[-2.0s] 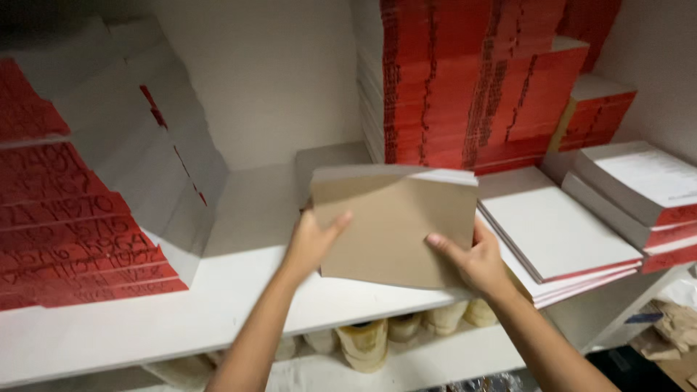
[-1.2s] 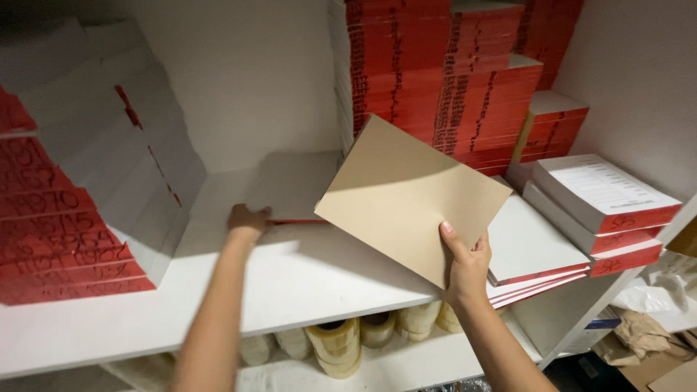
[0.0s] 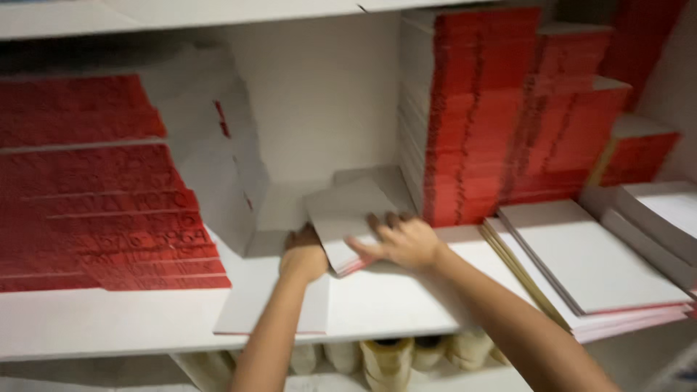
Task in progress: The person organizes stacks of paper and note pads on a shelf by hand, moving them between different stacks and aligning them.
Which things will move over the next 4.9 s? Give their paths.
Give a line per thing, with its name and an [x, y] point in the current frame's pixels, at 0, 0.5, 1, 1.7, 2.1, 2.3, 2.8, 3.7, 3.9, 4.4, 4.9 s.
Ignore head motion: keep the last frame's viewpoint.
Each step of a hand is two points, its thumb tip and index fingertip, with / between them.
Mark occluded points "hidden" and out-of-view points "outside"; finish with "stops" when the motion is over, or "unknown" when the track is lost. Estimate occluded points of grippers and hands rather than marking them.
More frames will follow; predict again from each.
bundle of red-spined notepads with brown backing: [354, 221] [373, 197] [373, 195] [372, 196] [377, 200] [377, 200] [377, 200] [377, 200] hidden hidden hidden
single thin white notepad with red spine: [267, 289] [267, 289] [267, 289] [267, 289] [267, 289] [277, 308] [498, 268] [535, 249] stops
left hand: [328, 258]/[324, 237] [329, 241]/[332, 231] [333, 207]/[337, 214] [368, 236]/[338, 205] [320, 359]/[315, 292] [277, 370]/[311, 326] [560, 351]/[574, 326] [595, 314]/[594, 281] [663, 338]/[675, 301] outside outside
right hand: [361, 259]/[347, 248] [362, 243]/[361, 211] [373, 232]/[361, 209] [370, 232]/[377, 198] [366, 226]/[370, 199] [377, 249]/[386, 248] [543, 287]/[545, 249] outside outside outside outside

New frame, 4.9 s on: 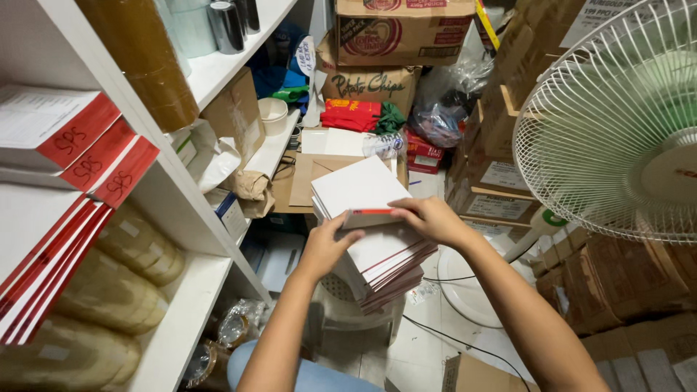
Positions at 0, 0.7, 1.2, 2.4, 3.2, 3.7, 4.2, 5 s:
bundle of red-spined notepads with brown backing: [362, 196] [354, 200] [352, 197] [358, 188] [362, 194] [353, 194] [266, 204] outside
left hand: [365, 234]/[354, 218] [348, 236]/[358, 224] [357, 241]/[356, 229] [358, 230]/[349, 214] [363, 244]/[355, 222] [358, 253]/[355, 213] [314, 220]/[286, 192] unknown
right hand: [393, 220]/[387, 210] [395, 240]/[387, 216] [400, 270]/[389, 222] [398, 270]/[387, 207] [395, 249]/[390, 210] [389, 242]/[386, 205] [344, 197]/[333, 177] outside

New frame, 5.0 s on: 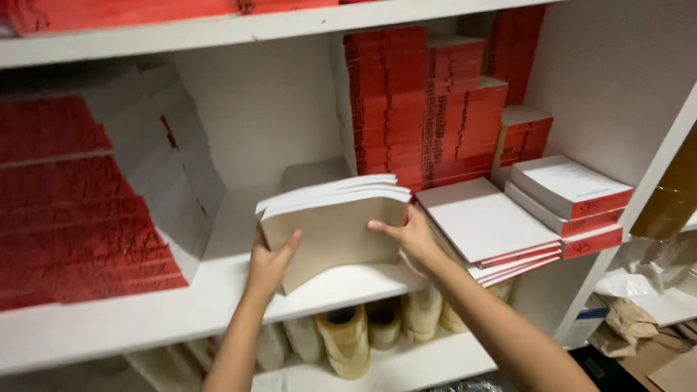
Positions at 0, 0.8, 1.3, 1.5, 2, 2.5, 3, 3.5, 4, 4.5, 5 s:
bundle of red-spined notepads with brown backing: [334, 231] [340, 236] [345, 234] [323, 225] [317, 211] [324, 194] [327, 185] stops
left hand: [303, 230]/[281, 218] [303, 236]/[306, 243] [324, 257]/[299, 239] [308, 250]/[278, 233] [283, 194]/[289, 205] [283, 190]/[291, 213] [277, 191]/[294, 212] [263, 177]/[280, 187] [260, 176]/[282, 181] [261, 184]/[281, 185] [266, 177]/[283, 181]
right hand: [357, 231]/[373, 210] [360, 223]/[385, 194] [368, 249]/[381, 223] [361, 243]/[371, 210] [322, 221]/[310, 211] [317, 202]/[306, 189] [301, 219]/[293, 192] [303, 216]/[305, 184] [307, 217]/[311, 184] [307, 217]/[312, 185] [310, 232]/[308, 190]

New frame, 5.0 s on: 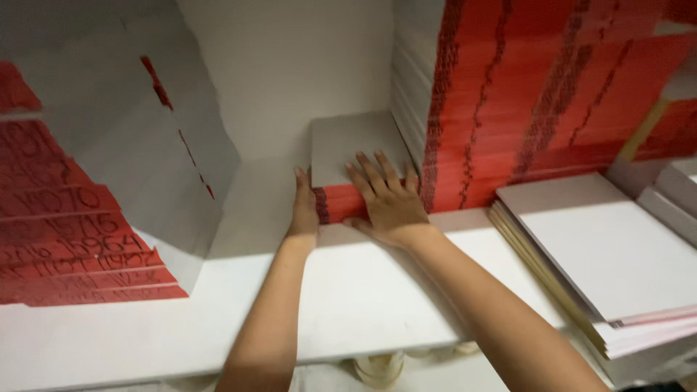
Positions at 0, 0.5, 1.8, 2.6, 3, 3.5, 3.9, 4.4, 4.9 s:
left hand: [298, 160]/[317, 160] [385, 193]/[389, 168] outside outside outside outside outside outside outside
right hand: [349, 228]/[349, 172] outside outside outside outside outside outside outside outside

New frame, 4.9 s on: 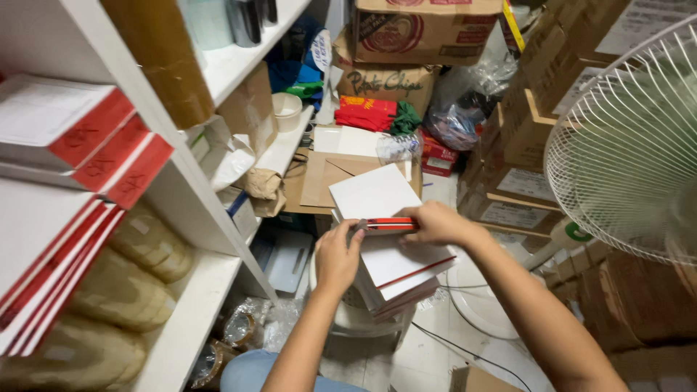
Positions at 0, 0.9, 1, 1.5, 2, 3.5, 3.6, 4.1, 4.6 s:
bundle of red-spined notepads with brown backing: [377, 199] outside outside outside outside outside outside outside outside
left hand: [366, 232]/[365, 224] outside outside unknown
right hand: [400, 252]/[393, 227] outside outside unknown

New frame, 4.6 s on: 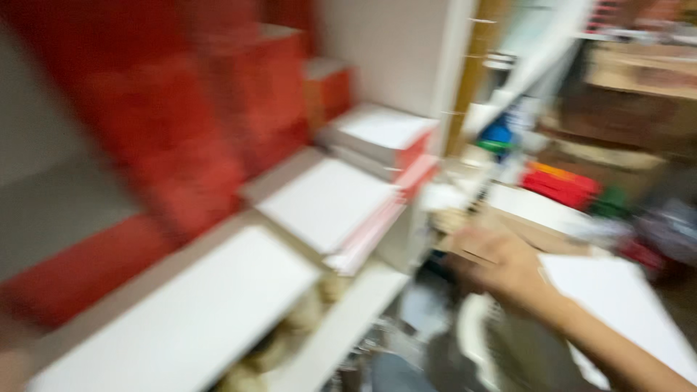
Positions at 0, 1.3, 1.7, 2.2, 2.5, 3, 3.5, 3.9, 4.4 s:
bundle of red-spined notepads with brown backing: [615, 310] [634, 257] [626, 258] stops
left hand: [51, 290]/[12, 265] [574, 295]/[568, 293] [565, 294]/[575, 290] [590, 293]/[572, 287] [576, 292]/[563, 288] [578, 292]/[558, 286] [602, 305]/[562, 292] [581, 299]/[562, 288] [584, 293]/[563, 284]
right hand: [460, 275]/[453, 272] [610, 307]/[618, 285] [617, 365]/[617, 341] [622, 297]/[632, 305] [617, 335]/[642, 315] [617, 371]/[624, 322] [616, 298]/[639, 298] [618, 381]/[629, 333] [628, 338]/[640, 306]

